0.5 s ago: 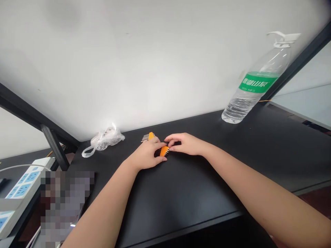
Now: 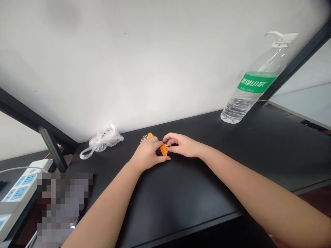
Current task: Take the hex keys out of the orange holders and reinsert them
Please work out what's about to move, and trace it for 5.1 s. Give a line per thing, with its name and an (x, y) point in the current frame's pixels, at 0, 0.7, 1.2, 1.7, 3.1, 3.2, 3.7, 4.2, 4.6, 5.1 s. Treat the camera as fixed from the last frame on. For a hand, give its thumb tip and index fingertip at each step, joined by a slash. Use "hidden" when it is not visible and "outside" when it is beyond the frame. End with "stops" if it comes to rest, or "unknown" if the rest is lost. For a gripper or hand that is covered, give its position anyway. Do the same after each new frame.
orange hex key holder: (163, 149) (157, 146) (158, 146) stops
bunch of silver hex keys: (168, 147) (172, 139) (173, 139) (172, 142) (169, 146) (170, 146) (173, 146) (170, 149) stops
left hand: (169, 158)/(165, 149) (163, 153)/(156, 150) (164, 153)/(157, 150) (165, 154)/(159, 149) (162, 151)/(155, 149) (162, 151)/(156, 149) (162, 152)/(155, 150) (162, 151)/(155, 150) (163, 152)/(157, 150) (163, 152)/(159, 148)
right hand: (168, 149)/(164, 144) (179, 139)/(177, 136) (179, 139)/(177, 137) (179, 143)/(178, 144) (173, 145)/(178, 149) (175, 146)/(181, 150) (179, 145)/(179, 143) (175, 153)/(170, 151) (178, 147)/(173, 147) (179, 147)/(179, 147)

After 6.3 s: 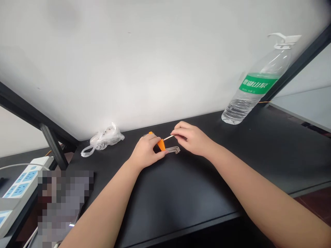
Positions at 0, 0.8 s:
right hand: (179, 137)/(171, 138) (180, 147)/(181, 148)

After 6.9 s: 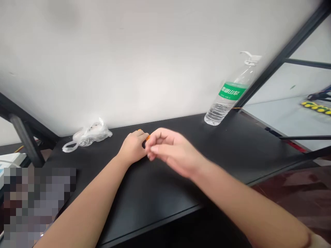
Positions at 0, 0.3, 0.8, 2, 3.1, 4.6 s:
medium silver hex key: hidden hidden hidden (162, 141) (158, 143) (154, 140)
right hand: (149, 155)/(152, 150) (161, 138)/(162, 135) (166, 143)/(163, 140) (169, 144)/(167, 142) (162, 143)/(159, 145) (171, 141)/(170, 142)

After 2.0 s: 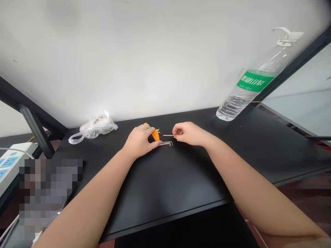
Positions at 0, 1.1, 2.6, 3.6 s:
medium silver hex key: (169, 136) (165, 138) (160, 135) hidden
right hand: (176, 139)/(175, 137) (169, 138)/(166, 140) (179, 136)/(178, 137) (180, 143)/(180, 142)

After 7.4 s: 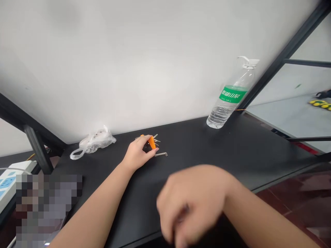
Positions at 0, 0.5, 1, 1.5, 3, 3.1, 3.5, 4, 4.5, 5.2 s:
thin silver hex key: hidden (160, 153) (160, 154) (156, 141) (155, 146) (155, 145) hidden hidden hidden hidden
small silver hex key: hidden hidden hidden (160, 155) (160, 155) (160, 155) (160, 155) (158, 146) stops

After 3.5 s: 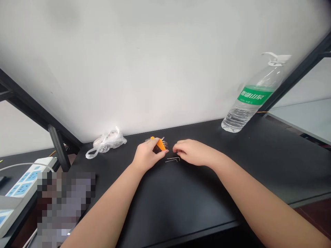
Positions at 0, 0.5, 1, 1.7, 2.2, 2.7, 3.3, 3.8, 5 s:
small silver hex key: (173, 158) (172, 149) (170, 148) (170, 149) (167, 148) hidden hidden hidden hidden
smallest silver hex key: (172, 161) (172, 161) (172, 161) (172, 161) (172, 161) (170, 164) (166, 150) (166, 151) (168, 148)
right hand: (182, 154)/(179, 158) (182, 152)/(181, 154) (178, 149)/(176, 154) (179, 148)/(175, 153) (173, 148)/(171, 153) (177, 164)/(176, 165) (176, 152)/(177, 156) (174, 149)/(175, 154) (185, 137)/(184, 139)

